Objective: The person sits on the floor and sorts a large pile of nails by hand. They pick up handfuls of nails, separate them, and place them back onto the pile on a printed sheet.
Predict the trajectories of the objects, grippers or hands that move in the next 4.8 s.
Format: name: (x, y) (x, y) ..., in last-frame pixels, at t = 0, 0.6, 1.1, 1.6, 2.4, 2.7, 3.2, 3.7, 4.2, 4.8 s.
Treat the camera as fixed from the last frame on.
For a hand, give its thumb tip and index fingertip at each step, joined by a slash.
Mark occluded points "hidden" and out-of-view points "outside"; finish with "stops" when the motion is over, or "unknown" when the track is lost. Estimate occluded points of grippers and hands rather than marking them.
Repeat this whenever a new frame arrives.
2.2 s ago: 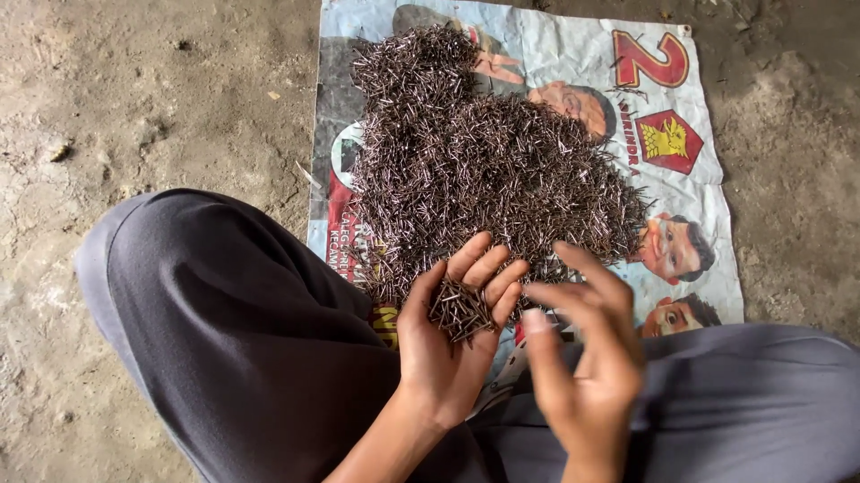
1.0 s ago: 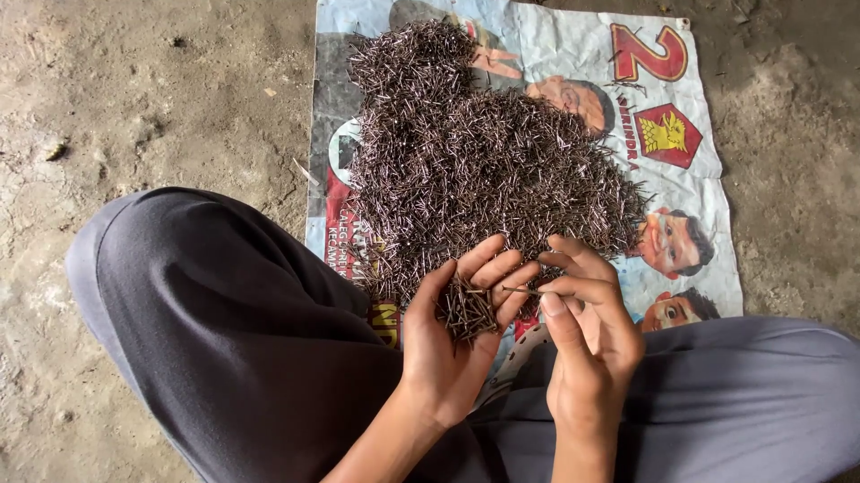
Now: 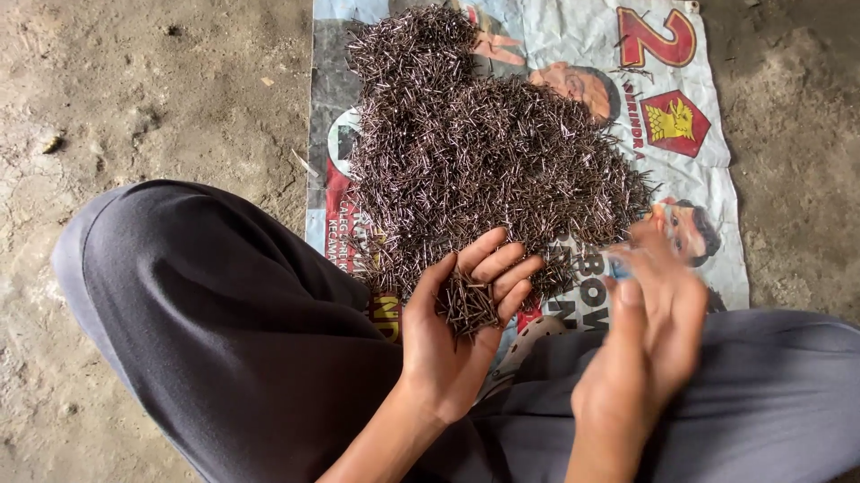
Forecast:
handful of nails: (466, 305) (471, 311) (490, 285) (542, 149) (472, 170) (457, 201) (444, 240) (452, 230) (461, 237) (453, 235)
single nail: hidden (488, 296) (567, 259) (647, 74) (577, 91) (565, 132) (538, 192) hidden hidden hidden
left hand: (453, 256)/(500, 233) (461, 264)/(514, 240) (477, 229)/(527, 201) (540, 82)/(615, 48) (464, 113)/(514, 92) (455, 139)/(506, 124) (438, 185)/(492, 175) (446, 171)/(503, 162) (459, 181)/(514, 178) (449, 177)/(509, 171)
right hand: (619, 288)/(652, 262) (505, 298)/(496, 281) (596, 265)/(586, 255) (678, 87)/(652, 60) (611, 91)/(594, 79) (588, 130)/(578, 115) (561, 192)/(558, 171) (611, 158)/(622, 113) (501, 196)/(492, 178) (570, 197)/(564, 188)

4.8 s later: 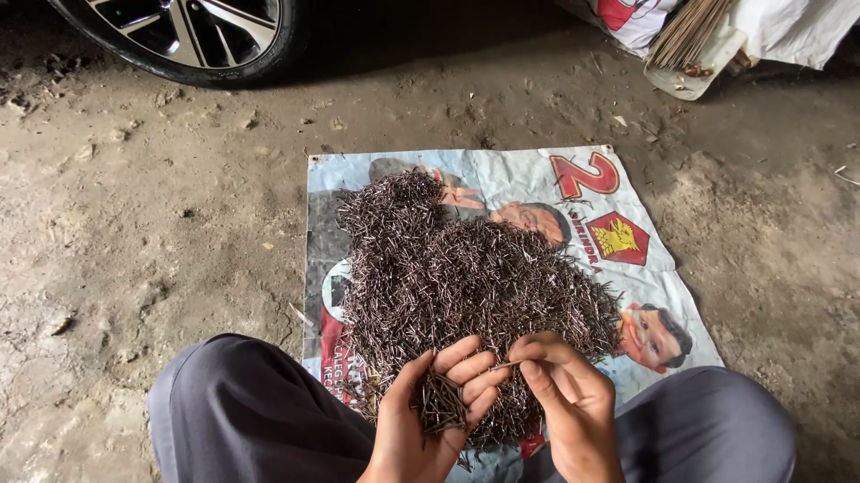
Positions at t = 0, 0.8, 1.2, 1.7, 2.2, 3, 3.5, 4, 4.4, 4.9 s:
single nail: hidden hidden hidden hidden hidden (454, 388) (504, 359) (504, 360) (519, 350) hidden
left hand: (430, 353)/(478, 340) (428, 349)/(473, 335) (430, 347)/(475, 337) (429, 351)/(472, 340) (426, 347)/(472, 331) (451, 353)/(492, 346) (440, 346)/(486, 336) (439, 347)/(485, 336) (436, 344)/(482, 332) (425, 335)/(488, 336)
right hand: (526, 368)/(520, 360) (523, 359)/(515, 348) (515, 359)/(507, 344) (535, 354)/(503, 341) (549, 338)/(575, 291) (466, 385)/(465, 386) (525, 362)/(516, 356) (525, 364)/(518, 360) (544, 349)/(540, 336) (531, 348)/(510, 327)

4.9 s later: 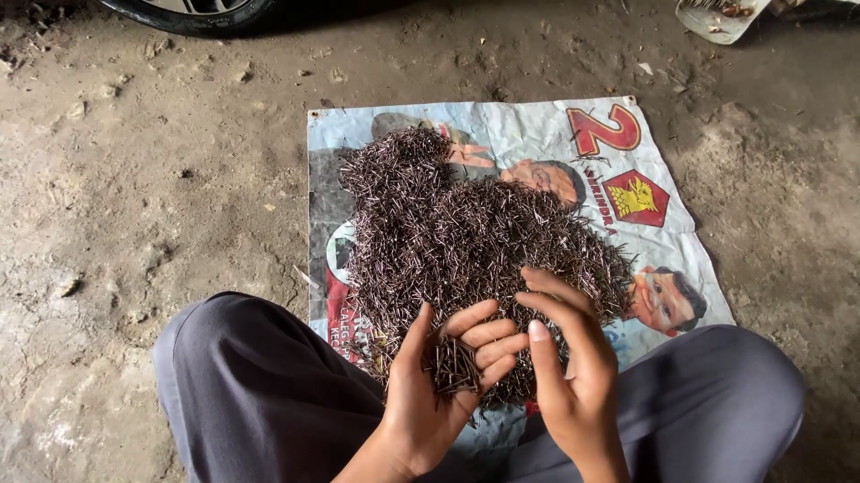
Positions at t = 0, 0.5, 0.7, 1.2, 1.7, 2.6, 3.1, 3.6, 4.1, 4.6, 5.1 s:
handful of nails: (451, 364) (466, 375) (465, 376) (467, 375) (464, 373) (465, 380) (468, 380) (463, 377) (464, 379) (466, 366) (451, 362)
single nail: hidden hidden hidden (484, 356) (509, 333) (526, 332) hidden hidden hidden hidden hidden
left hand: (428, 306)/(496, 306) (447, 312)/(522, 334) (450, 314)/(512, 338) (456, 313)/(518, 344) (449, 308)/(521, 331) (433, 306)/(530, 328) (439, 307)/(533, 332) (439, 309)/(519, 323) (440, 309)/(521, 322) (442, 308)/(516, 313) (430, 304)/(498, 303)
right hand: (544, 324)/(521, 300) (539, 317)/(509, 307) (499, 348)/(475, 334) (497, 355)/(483, 354) (529, 334)/(517, 329) (548, 330)/(538, 325) (594, 312)/(563, 281) (491, 368)/(480, 339) (524, 337)/(518, 329) (768, 169)/(850, 123) (607, 265)/(593, 259)

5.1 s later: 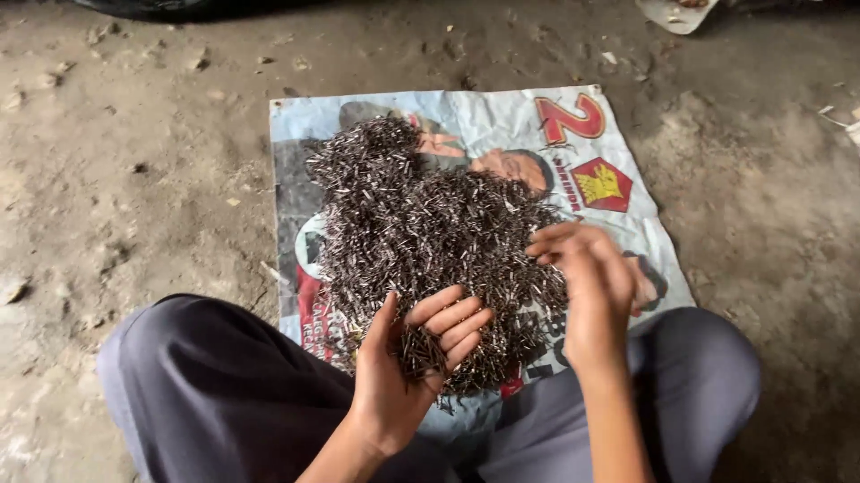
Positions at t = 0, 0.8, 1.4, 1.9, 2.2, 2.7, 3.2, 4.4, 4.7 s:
single nail: hidden hidden hidden hidden (434, 309) (471, 281) hidden hidden hidden
left hand: (395, 294)/(463, 290) (387, 295)/(460, 290) (388, 296)/(443, 296) (393, 291)/(431, 298) (396, 292)/(448, 299) (394, 289)/(463, 289) stops
right hand: (565, 249)/(553, 243) (432, 351)/(424, 342) (421, 336)/(418, 337) (430, 324)/(432, 325) (450, 299)/(450, 291) (490, 274)/(495, 266) (437, 313)/(415, 308) (462, 301)/(448, 295) (484, 293)/(464, 275)

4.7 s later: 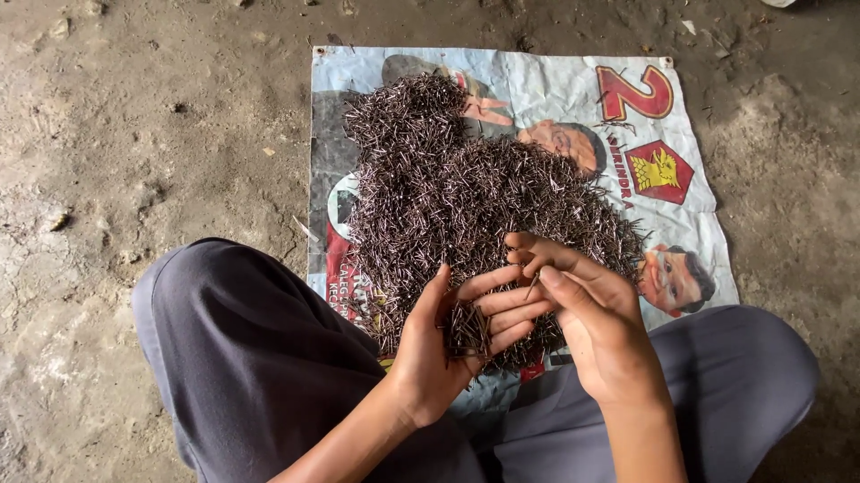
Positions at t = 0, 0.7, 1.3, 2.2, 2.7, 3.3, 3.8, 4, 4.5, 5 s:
handful of nails: (464, 329) (472, 338) (471, 339) (447, 363) (450, 412) (464, 478) outside outside (501, 386) (479, 349)
single nail: (532, 284) (559, 286) hidden hidden hidden hidden hidden hidden hidden hidden
left hand: (446, 262)/(521, 270) (454, 268)/(528, 276) (452, 265)/(519, 263) (427, 294)/(479, 313) (436, 349)/(465, 364) (475, 403)/(515, 414) (515, 444)/(578, 415) (478, 446)/(548, 387) (472, 326)/(539, 272) (445, 284)/(511, 238)
right hand: (548, 279)/(524, 256) (584, 271)/(563, 266) outside (494, 367)/(487, 363) (486, 409)/(483, 371) outside outside outside (581, 430)/(570, 408) (537, 365)/(534, 350)

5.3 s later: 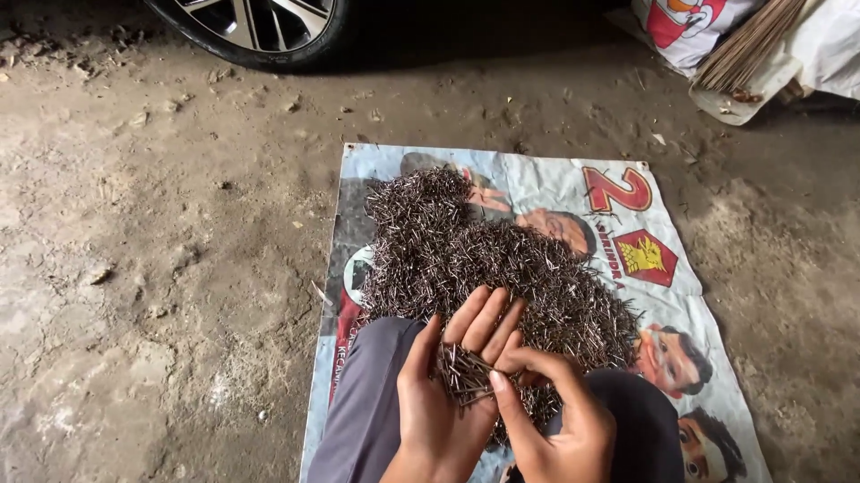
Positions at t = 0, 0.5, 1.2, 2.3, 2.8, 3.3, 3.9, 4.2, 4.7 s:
handful of nails: (464, 373) (466, 378) (467, 383) stops
single nail: hidden hidden hidden (475, 386) (523, 362) (521, 360) (520, 361) (520, 362) hidden
left hand: (437, 319)/(487, 290) (440, 323)/(488, 294) (444, 326)/(489, 299) (450, 331)/(499, 304) stops
right hand: (498, 378)/(502, 362) (498, 392)/(521, 350) (564, 364)/(603, 327) (498, 385)/(495, 375) (544, 375)/(540, 363) (542, 375)/(539, 371) (544, 374)/(540, 369) (544, 374)/(541, 371) (572, 365)/(572, 354)

